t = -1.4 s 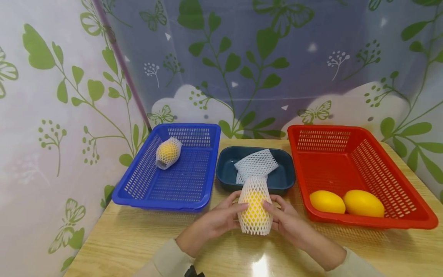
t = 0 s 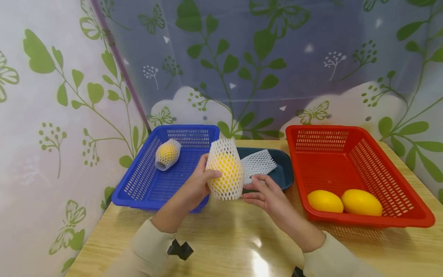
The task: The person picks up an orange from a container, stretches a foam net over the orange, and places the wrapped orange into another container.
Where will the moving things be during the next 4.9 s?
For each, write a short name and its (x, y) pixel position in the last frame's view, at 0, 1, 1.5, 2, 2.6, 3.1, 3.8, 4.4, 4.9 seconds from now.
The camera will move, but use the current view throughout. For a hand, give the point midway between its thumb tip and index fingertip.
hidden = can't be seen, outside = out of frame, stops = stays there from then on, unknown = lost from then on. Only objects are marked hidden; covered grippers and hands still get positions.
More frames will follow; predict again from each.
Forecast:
orange wrapped in white foam net: (225, 170) (194, 126) (192, 134) (195, 146) (195, 151) stops
left hand: (220, 162) (192, 121) (194, 128) (196, 139) (196, 144) (197, 143) (195, 135) (217, 132) (239, 138)
right hand: (250, 175) (207, 178) (200, 184) (202, 185) unknown

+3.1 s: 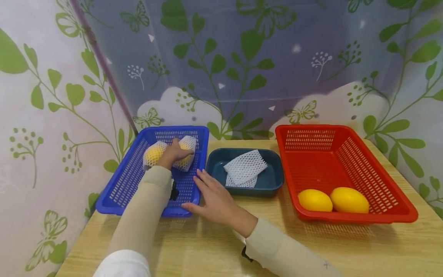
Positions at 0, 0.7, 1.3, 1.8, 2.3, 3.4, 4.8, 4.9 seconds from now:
left hand: (186, 145) (184, 137) (206, 133) (229, 139) (263, 162) unknown
right hand: (192, 188) (196, 187) (229, 183) (269, 171) (303, 170) (326, 191) unknown

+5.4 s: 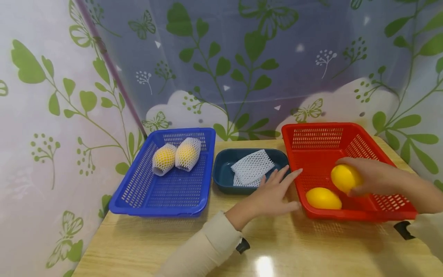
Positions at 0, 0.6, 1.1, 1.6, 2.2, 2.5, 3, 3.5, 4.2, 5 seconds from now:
yellow-orange fruit: (348, 179) (320, 174) (281, 183) (263, 186) (258, 187) (254, 187) (253, 194) (254, 191) (253, 193) (250, 201)
left hand: (297, 184) (285, 169) (271, 166) (261, 166) (255, 168) (254, 173) (258, 186) (246, 172) (251, 184) (250, 192)
right hand: (334, 179) (307, 173) (274, 182) (260, 185) (261, 182) (264, 170) (253, 184) (256, 182) (254, 191) (254, 195)

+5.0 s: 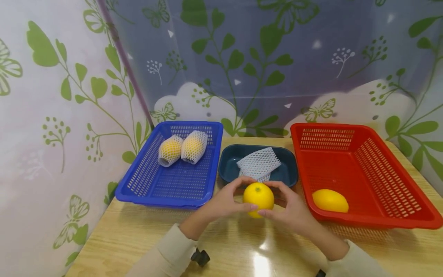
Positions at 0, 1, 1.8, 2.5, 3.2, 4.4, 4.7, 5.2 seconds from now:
yellow-orange fruit: (258, 199) (258, 213) (257, 218) stops
left hand: (256, 189) (255, 205) (254, 210) (256, 211) stops
right hand: (260, 192) (258, 206) (257, 211) (259, 209) (263, 150) (263, 152) (263, 154) (260, 148)

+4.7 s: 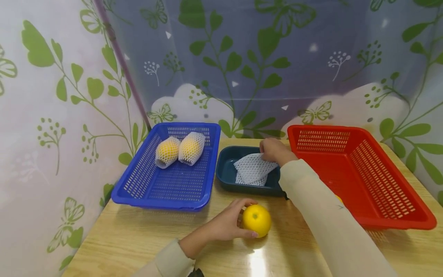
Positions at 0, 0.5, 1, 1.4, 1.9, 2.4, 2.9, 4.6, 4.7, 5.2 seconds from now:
white foam net sleeve: (255, 167) (254, 163) (252, 157) (254, 153) (260, 158) (263, 170) (259, 173) (247, 202) (248, 199) (256, 206)
left hand: (255, 214) (255, 213) (255, 214) (252, 206) (239, 172) (243, 169) (243, 174) (248, 190) (249, 192) (245, 195)
right hand: (260, 155) (258, 150) (256, 143) (261, 142) (267, 147) (271, 160) (266, 170) (258, 183) (259, 183) (263, 190)

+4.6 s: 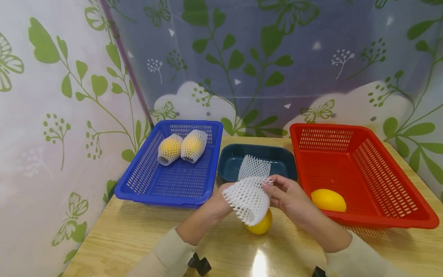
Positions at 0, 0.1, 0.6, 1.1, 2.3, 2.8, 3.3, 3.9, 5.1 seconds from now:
yellow-orange fruit: (258, 220) (258, 220) (258, 220) (258, 220) (258, 218) (259, 218) (257, 217) (259, 203) (259, 195)
white foam net sleeve: (248, 199) (249, 197) (258, 203) (259, 211) (258, 216) (259, 215) (257, 214) (259, 200) (263, 190)
left hand: (250, 188) (250, 189) (247, 192) (244, 200) (242, 204) (245, 200) (245, 203) (247, 189) (247, 178)
right hand: (260, 181) (261, 181) (265, 188) (269, 198) (267, 207) (269, 205) (266, 199) (268, 190) (269, 183)

